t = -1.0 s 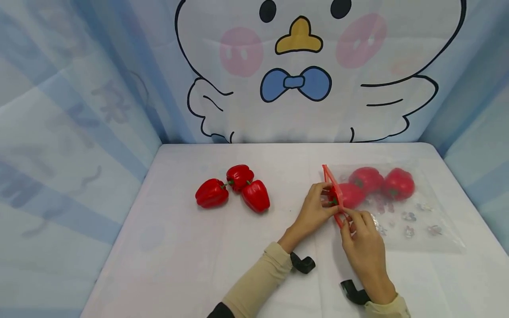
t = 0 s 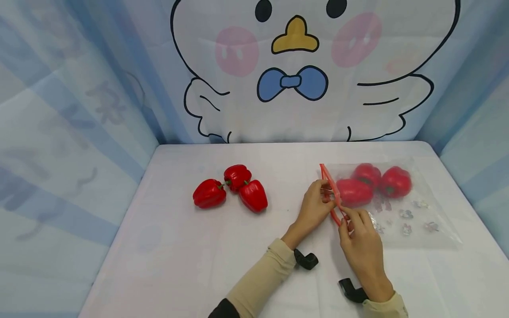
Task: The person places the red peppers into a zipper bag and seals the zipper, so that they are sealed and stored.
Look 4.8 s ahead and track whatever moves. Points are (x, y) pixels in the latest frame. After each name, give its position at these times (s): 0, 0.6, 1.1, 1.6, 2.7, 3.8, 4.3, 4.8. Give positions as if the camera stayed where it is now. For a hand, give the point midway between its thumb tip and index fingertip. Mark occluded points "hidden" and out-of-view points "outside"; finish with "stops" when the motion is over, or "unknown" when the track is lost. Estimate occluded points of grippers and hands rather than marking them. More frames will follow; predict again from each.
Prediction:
red bell pepper: (253, 195) (253, 195) (253, 195) (253, 195) (253, 195) (259, 198) (276, 199) (290, 203)
left hand: (335, 191) (338, 199) (336, 201) (316, 206) (267, 204) (261, 200) (275, 198) (289, 201)

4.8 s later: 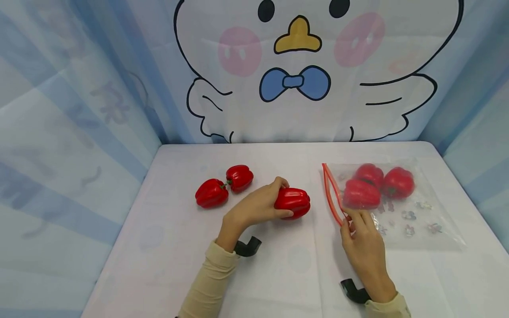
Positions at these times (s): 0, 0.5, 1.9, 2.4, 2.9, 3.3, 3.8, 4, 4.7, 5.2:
red bell pepper: (292, 203) (304, 209) (329, 209) (337, 209) (343, 209) (348, 208) (353, 206) (352, 206) (337, 196) (342, 193)
left hand: (291, 201) (303, 200) (326, 205) (331, 205) (335, 206) (338, 206) (340, 207) (340, 207) (326, 196) (329, 196)

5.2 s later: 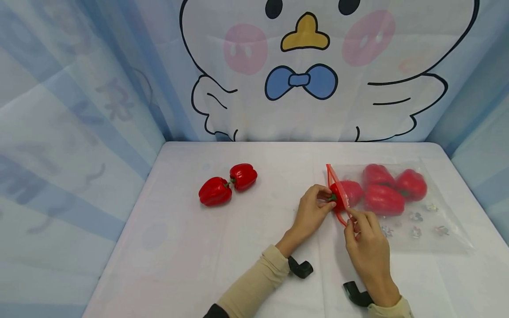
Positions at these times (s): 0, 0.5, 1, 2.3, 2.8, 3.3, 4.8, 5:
red bell pepper: (347, 194) (347, 195) (350, 195) (361, 190) stops
left hand: (333, 197) (336, 194) (339, 196) (346, 204) (342, 206) (317, 193) (227, 182) (223, 185)

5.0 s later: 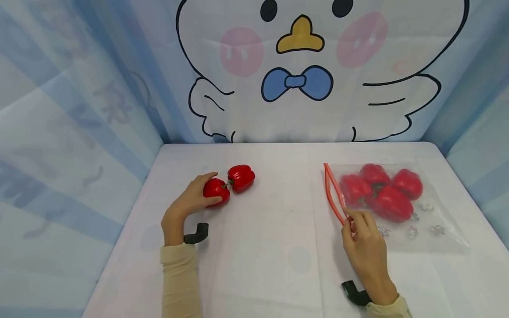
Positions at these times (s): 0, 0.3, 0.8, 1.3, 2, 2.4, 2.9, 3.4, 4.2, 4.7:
red bell pepper: (214, 193) (214, 192) (211, 183) (204, 176) (219, 169) (247, 171) (276, 182) (300, 190) (325, 200) (330, 206)
left hand: (221, 186) (219, 186) (206, 174) (199, 166) (213, 157) (243, 160) (273, 172) (293, 181) (319, 194) (327, 202)

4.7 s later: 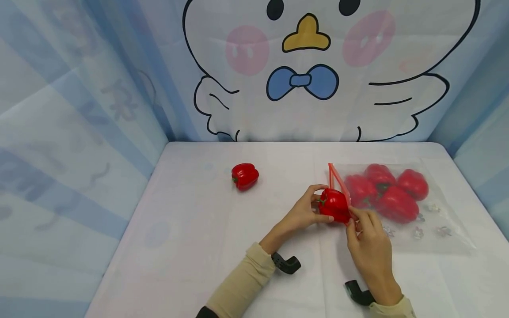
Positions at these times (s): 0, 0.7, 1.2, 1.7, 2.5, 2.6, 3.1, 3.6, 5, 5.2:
red bell pepper: (335, 206) (341, 210) (346, 210) (354, 210) (368, 211) (371, 211) (380, 217) (389, 221) stops
left hand: (331, 201) (336, 206) (340, 207) (346, 208) (350, 212) (351, 212) (354, 214) (352, 218) (315, 185) (302, 176)

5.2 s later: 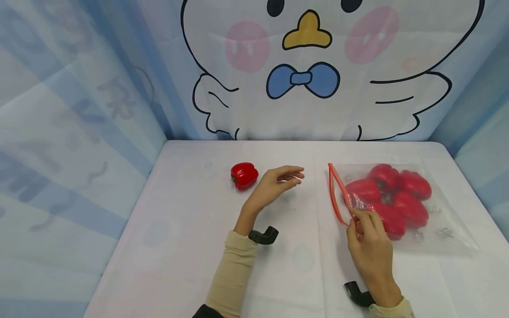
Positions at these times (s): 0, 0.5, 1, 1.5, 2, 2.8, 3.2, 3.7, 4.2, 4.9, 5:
red bell pepper: (244, 175) (244, 175) (244, 175) (245, 176) (246, 177) (265, 179) (289, 183) (313, 190) (329, 202) (336, 211) (334, 211)
left hand: (302, 176) (273, 163) (244, 157) (244, 163) (249, 168) (272, 174) (296, 178) (318, 185) (335, 199) (339, 208) (337, 209)

